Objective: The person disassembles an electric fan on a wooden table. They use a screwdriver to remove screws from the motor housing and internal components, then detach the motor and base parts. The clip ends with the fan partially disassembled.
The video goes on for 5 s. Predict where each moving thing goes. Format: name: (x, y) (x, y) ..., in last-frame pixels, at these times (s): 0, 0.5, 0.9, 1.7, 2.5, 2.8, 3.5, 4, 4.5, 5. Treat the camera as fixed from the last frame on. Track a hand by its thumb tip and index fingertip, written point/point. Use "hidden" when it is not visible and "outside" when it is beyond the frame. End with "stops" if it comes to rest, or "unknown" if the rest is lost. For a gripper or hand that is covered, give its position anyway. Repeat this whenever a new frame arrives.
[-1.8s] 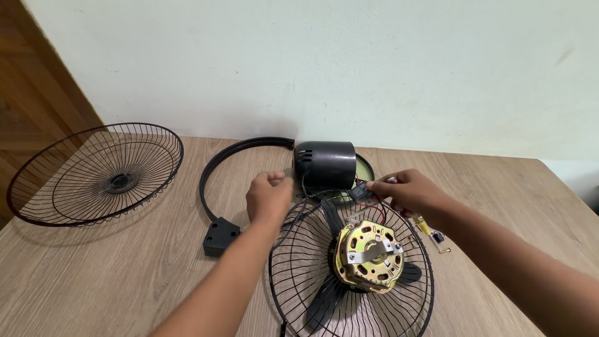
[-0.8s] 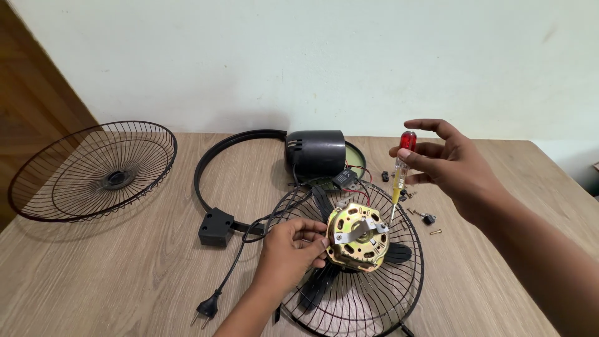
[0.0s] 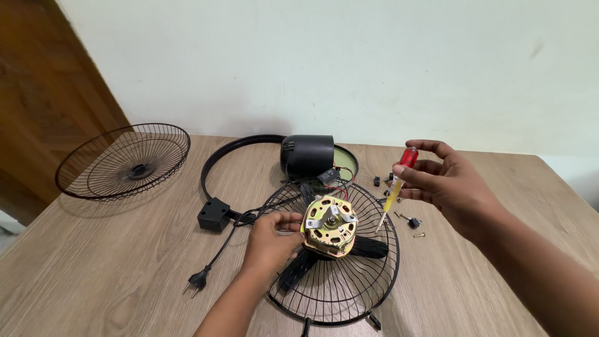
red and yellow screwdriver: (397, 185) (380, 185) (381, 186) (379, 187) (369, 185) (377, 183) (367, 177) (371, 181) (370, 176) (369, 175)
bent silver metal bracket: (330, 214) (342, 220) stops
left hand: (302, 236)/(300, 220) (352, 255)/(323, 192) (352, 231)/(339, 195) (354, 227)/(341, 202) (353, 224)/(343, 202) (356, 224)/(345, 203) (357, 223)/(344, 199) (358, 223)/(348, 200) (356, 225)/(344, 200) (351, 227)/(339, 203)
right hand: (399, 170)/(407, 150) (386, 184)/(405, 155) (386, 184)/(407, 155) (385, 187)/(401, 157) (375, 179)/(384, 160) (388, 176)/(395, 161) (365, 162)/(370, 146) (368, 167)/(369, 149) (373, 159)/(368, 146) (374, 155)/(374, 145)

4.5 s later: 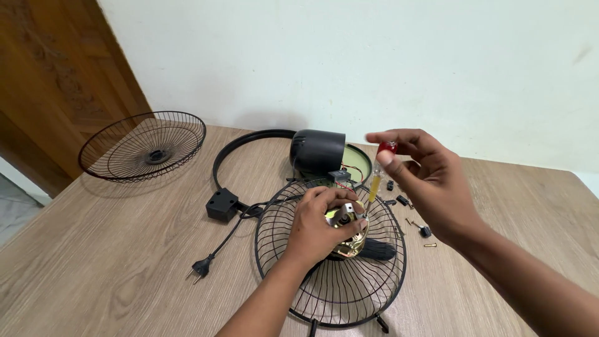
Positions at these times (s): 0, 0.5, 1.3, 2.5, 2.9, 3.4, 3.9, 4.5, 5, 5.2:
red and yellow screwdriver: (378, 176) (377, 175) (370, 175) (371, 171) (411, 170) (382, 207) (421, 231) (447, 256) (448, 249) (407, 183)
brass fan motor with wire grille and blades: (344, 229) (340, 229) (338, 228) stops
small metal screw: (365, 217) (358, 217) (356, 216) (356, 216) (355, 215) (355, 213) (379, 199) (424, 260) stops
left hand: (362, 226)/(351, 199) (357, 227)/(346, 202) (355, 224)/(344, 199) (354, 224)/(345, 200) (355, 224)/(344, 201) (358, 228)/(346, 203) (358, 226)/(347, 202) (351, 231)/(337, 201) (331, 249)/(306, 197) (329, 243)/(310, 202)
right hand: (382, 158)/(378, 145) (383, 155)/(385, 145) (380, 152)/(377, 142) (381, 155)/(378, 138) (424, 131)/(404, 121) (353, 218)/(371, 216) (382, 204)/(383, 207) (426, 262)/(430, 261) (429, 222)/(418, 216) (416, 169)/(410, 151)

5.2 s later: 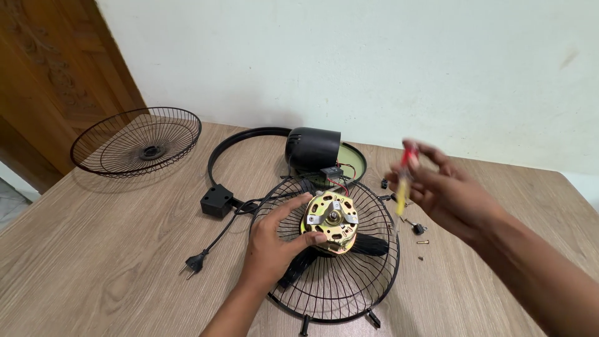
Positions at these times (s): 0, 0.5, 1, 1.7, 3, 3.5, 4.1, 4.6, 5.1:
red and yellow screwdriver: (404, 182) (329, 182) (324, 182) (322, 183) (313, 187) (308, 183) (308, 182) (307, 184) (312, 183)
left hand: (327, 240)/(309, 199) (315, 224)/(311, 201) (309, 222)/(311, 211) stops
right hand: (413, 168)/(407, 150) (329, 178)/(337, 149) (324, 179)/(331, 150) (323, 183)/(325, 152) (308, 177)/(309, 160) (311, 171)/(308, 157) (305, 166)/(307, 157) (299, 172)/(309, 159) (301, 167)/(314, 154)

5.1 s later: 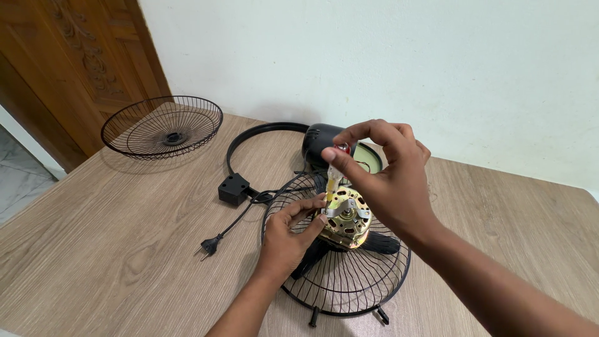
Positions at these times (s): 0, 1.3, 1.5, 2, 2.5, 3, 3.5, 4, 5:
red and yellow screwdriver: (334, 176) (376, 195) (375, 210) (374, 207) (371, 210) (371, 206) stops
left hand: (325, 218)/(324, 208) (325, 220)/(329, 208) (328, 217)/(328, 208) (329, 212)/(326, 207) (334, 207)/(331, 194) (318, 211)/(329, 214) (333, 218)/(323, 202) (327, 208)/(323, 202) (330, 212)/(322, 201)
right hand: (325, 160)/(338, 148) (345, 217)/(354, 190) (347, 224)/(354, 208) (347, 218)/(356, 206) (346, 222)/(353, 210) (344, 217)/(352, 203) stops

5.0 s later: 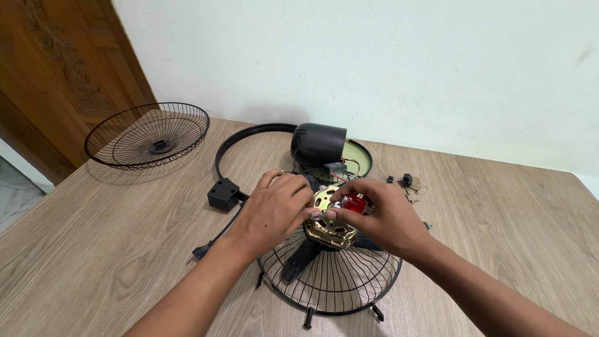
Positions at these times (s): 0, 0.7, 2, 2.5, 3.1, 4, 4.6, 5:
red and yellow screwdriver: (356, 204) (364, 198) (470, 238) (465, 239) (460, 220) (359, 213) (376, 196) (378, 197)
brass fan motor with wire grille and blades: (331, 218) (331, 218) (331, 218) (331, 218) (331, 218) (329, 215) (337, 206) (338, 206)
bent silver metal bracket: (334, 207) (337, 204) (445, 225) (441, 227) (440, 253) stops
small metal screw: (314, 212) (315, 202) hidden hidden (418, 262) stops
left hand: (316, 213)/(308, 203) (317, 199)/(315, 198) (420, 254)/(424, 255) (414, 262)/(417, 260) (408, 207)/(400, 210) (327, 250)/(304, 187) (328, 242)/(315, 178) (313, 225)/(312, 181)
right hand: (329, 218)/(339, 206) (338, 202)/(342, 196) (450, 236)/(455, 244) (443, 242)/(459, 251) (438, 222)/(450, 233) (331, 250)/(341, 185) (344, 229)/(355, 185) (345, 229)/(356, 184)

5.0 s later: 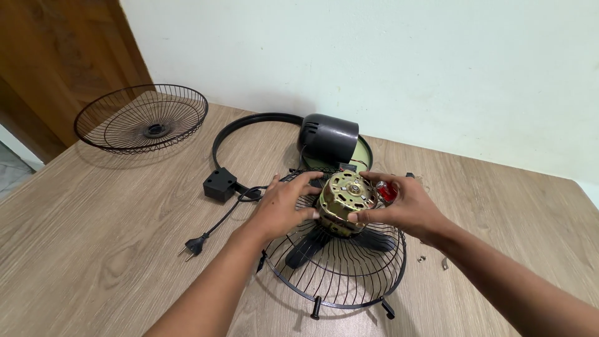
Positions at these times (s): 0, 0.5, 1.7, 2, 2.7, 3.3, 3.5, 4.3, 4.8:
red and yellow screwdriver: (387, 192) (387, 196) (395, 208) (387, 202) (366, 191) (353, 189) (345, 193) (351, 185) (350, 188)
brass fan motor with wire grille and blades: (347, 199) (346, 200) (329, 200) stops
left hand: (319, 217)/(320, 173) (316, 209)/(308, 200) (323, 204)/(292, 194) (344, 237)/(300, 191) (336, 241)/(295, 191) (338, 242)/(299, 193) stops
right hand: (353, 222)/(363, 178) (350, 223)/(363, 178) (404, 186)/(407, 184) (392, 197)/(412, 174) (361, 196)/(380, 163) (347, 187)/(354, 165) (346, 191)/(345, 169) (352, 170)/(351, 156) (343, 171)/(349, 162)

